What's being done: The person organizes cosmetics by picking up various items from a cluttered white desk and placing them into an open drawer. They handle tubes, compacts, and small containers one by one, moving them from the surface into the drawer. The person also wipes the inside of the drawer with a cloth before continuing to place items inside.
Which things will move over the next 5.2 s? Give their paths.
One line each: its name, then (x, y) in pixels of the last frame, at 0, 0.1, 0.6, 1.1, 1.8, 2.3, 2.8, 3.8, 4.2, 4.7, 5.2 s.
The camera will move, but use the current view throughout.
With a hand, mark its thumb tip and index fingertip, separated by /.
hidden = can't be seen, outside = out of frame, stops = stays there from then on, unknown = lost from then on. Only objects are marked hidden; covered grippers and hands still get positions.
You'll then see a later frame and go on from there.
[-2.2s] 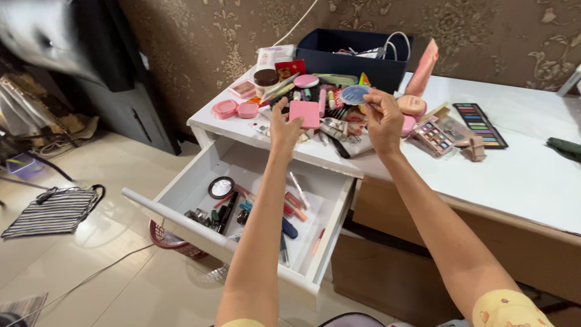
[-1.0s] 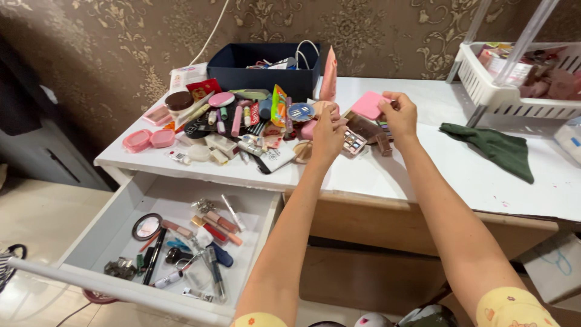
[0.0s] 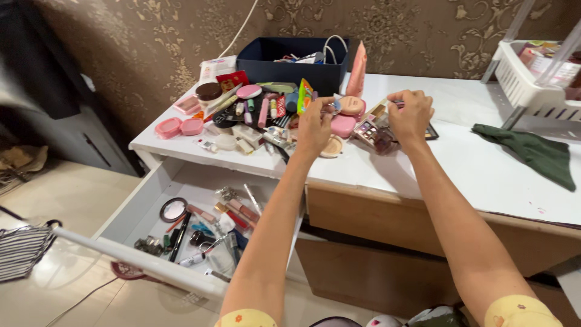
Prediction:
silver metal trinket: (226, 193) (226, 193) (226, 193) (226, 193) (229, 191) (221, 187) (207, 172) (298, 123) (358, 105) (364, 112) (371, 120)
left hand: (328, 114)/(332, 99) (312, 116)/(317, 102) (243, 130)/(241, 130) (206, 161)/(204, 164) (208, 182)/(209, 175) (209, 181)/(208, 178) (207, 173)/(203, 168) (291, 125)/(283, 107) (336, 124)/(331, 106) (304, 122)/(305, 115) (201, 151)/(204, 147)
right hand: (391, 106)/(391, 101) (375, 106)/(373, 100) (288, 127)/(283, 126) (226, 182)/(220, 183) (238, 185)/(232, 181) (227, 186)/(229, 182) (218, 178)/(209, 176) (307, 118)/(309, 111) (365, 105)/(374, 101) (362, 106)/(365, 96) (245, 170)/(235, 168)

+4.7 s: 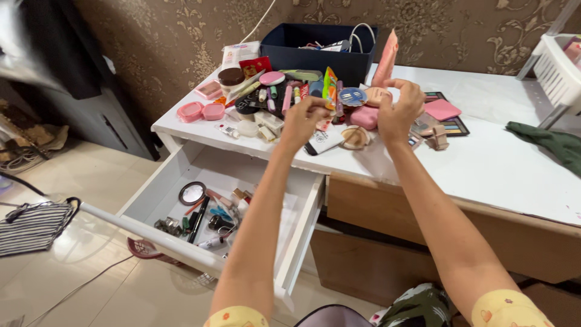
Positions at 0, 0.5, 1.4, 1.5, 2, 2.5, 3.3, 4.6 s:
round dark compact with shiny lid: (192, 193) (192, 193) (202, 184) (203, 184) hidden hidden (188, 200) (310, 79)
left hand: (324, 110)/(325, 103) (218, 136)/(222, 132) (214, 189)/(212, 179) (215, 189)/(212, 179) (224, 189)/(217, 175) (220, 186)/(205, 170) (210, 184)/(207, 180) (286, 127)/(279, 109)
right hand: (386, 95)/(390, 85) (264, 155)/(254, 153) (242, 192)/(238, 193) (243, 193)/(238, 193) (241, 193)/(237, 193) (242, 191)/(238, 192) (239, 190)/(237, 190) (324, 79)/(327, 71)

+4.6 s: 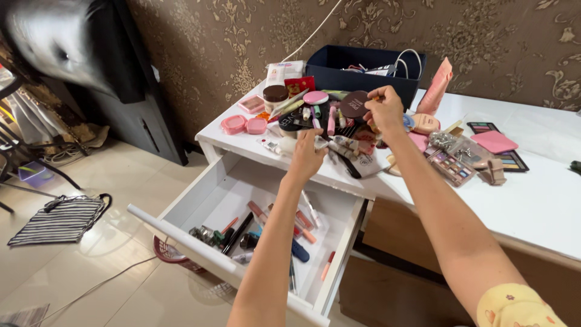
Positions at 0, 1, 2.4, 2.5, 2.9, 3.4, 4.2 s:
round dark compact with shiny lid: (355, 104) (392, 70) hidden hidden hidden hidden hidden
slim white cosmetic pen: (310, 209) (310, 209) hidden hidden (270, 185) (260, 177) (317, 121)
left hand: (325, 149)/(321, 131) (322, 157)/(322, 138) (269, 198)/(271, 192) (270, 197)/(272, 190) (269, 184)/(270, 177) (248, 162)/(247, 160) (310, 135)/(300, 113)
right hand: (367, 104)/(371, 96) (362, 96)/(366, 79) (294, 204)/(297, 187) (296, 202)/(295, 190) (273, 188)/(275, 183) (269, 183)/(270, 177) (330, 135)/(330, 129)

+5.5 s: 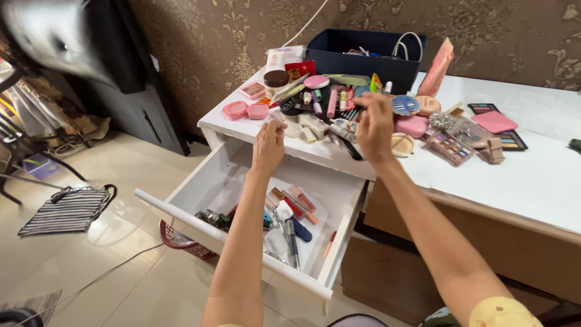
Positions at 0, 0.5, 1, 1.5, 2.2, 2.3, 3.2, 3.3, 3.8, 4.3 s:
dusty pink lip gloss tube: hidden hidden (283, 169) (273, 168) (275, 162) (273, 161) (395, 81) (401, 85) (394, 104) (392, 100)
left hand: (280, 134)/(283, 128) (271, 162)/(272, 160) (281, 173)/(283, 169) (262, 151)/(261, 153) (263, 143)/(262, 143) (263, 140)/(259, 139) (362, 118)/(365, 98) (367, 123)/(373, 102) (348, 131)/(356, 113) (318, 135)/(327, 118)
right hand: (369, 115)/(359, 103) (292, 191)/(294, 182) (284, 173)/(284, 166) (277, 176)/(283, 165) (277, 172)/(278, 158) (276, 172)/(277, 155) (390, 95)/(397, 88) (394, 98)/(403, 91) (386, 109)/(395, 106) (391, 103)/(394, 104)

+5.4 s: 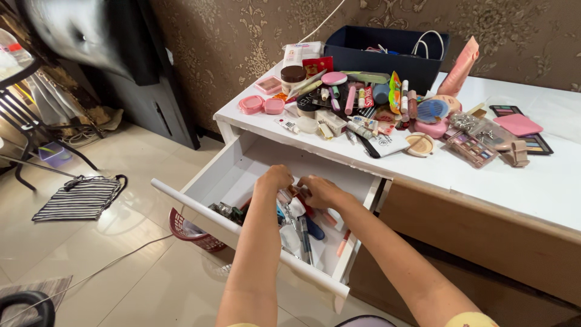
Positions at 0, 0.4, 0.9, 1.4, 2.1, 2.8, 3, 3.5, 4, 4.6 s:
peach lip gloss tube: (324, 213) (313, 191) (284, 159) (284, 154) (306, 122) (423, 91) (421, 102) (424, 101) (420, 104) (420, 104)
left hand: (290, 181)/(289, 180) (295, 164)/(294, 166) (269, 145)/(268, 147) (267, 139)/(265, 141) (299, 122)/(296, 111) (391, 116)/(402, 102) (374, 112)/(386, 102) (327, 121)/(337, 111) (297, 130)/(304, 122) (279, 172)/(281, 169)
right hand: (307, 197)/(299, 185) (299, 173)/(303, 166) (294, 172)/(296, 162) (297, 166)/(296, 158) (311, 150)/(312, 137) (408, 109)/(414, 100) (410, 117)/(413, 105) (419, 111)/(424, 103) (386, 117)/(382, 115) (284, 189)/(290, 182)

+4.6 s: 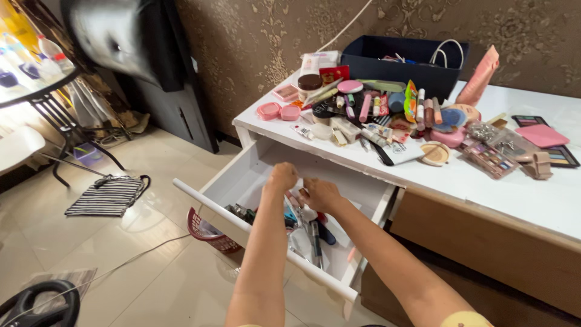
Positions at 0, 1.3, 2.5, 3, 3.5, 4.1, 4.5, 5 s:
red lip gloss with gold cap: (313, 207) (292, 160) (370, 103) (424, 94) (431, 108) (434, 104) (431, 111) (431, 111)
left hand: (295, 175)/(297, 173) (275, 143)/(270, 145) (365, 121)/(364, 106) (390, 134)/(393, 128) (359, 127)/(360, 130) (328, 131)/(338, 116) (303, 144)/(309, 134) (283, 169)/(282, 169)
right hand: (300, 191)/(306, 185) (301, 174)/(297, 155) (369, 128)/(376, 102) (416, 111)/(432, 92) (418, 120)/(434, 101) (429, 111)/(429, 106) (411, 116)/(411, 112) (301, 187)/(299, 182)

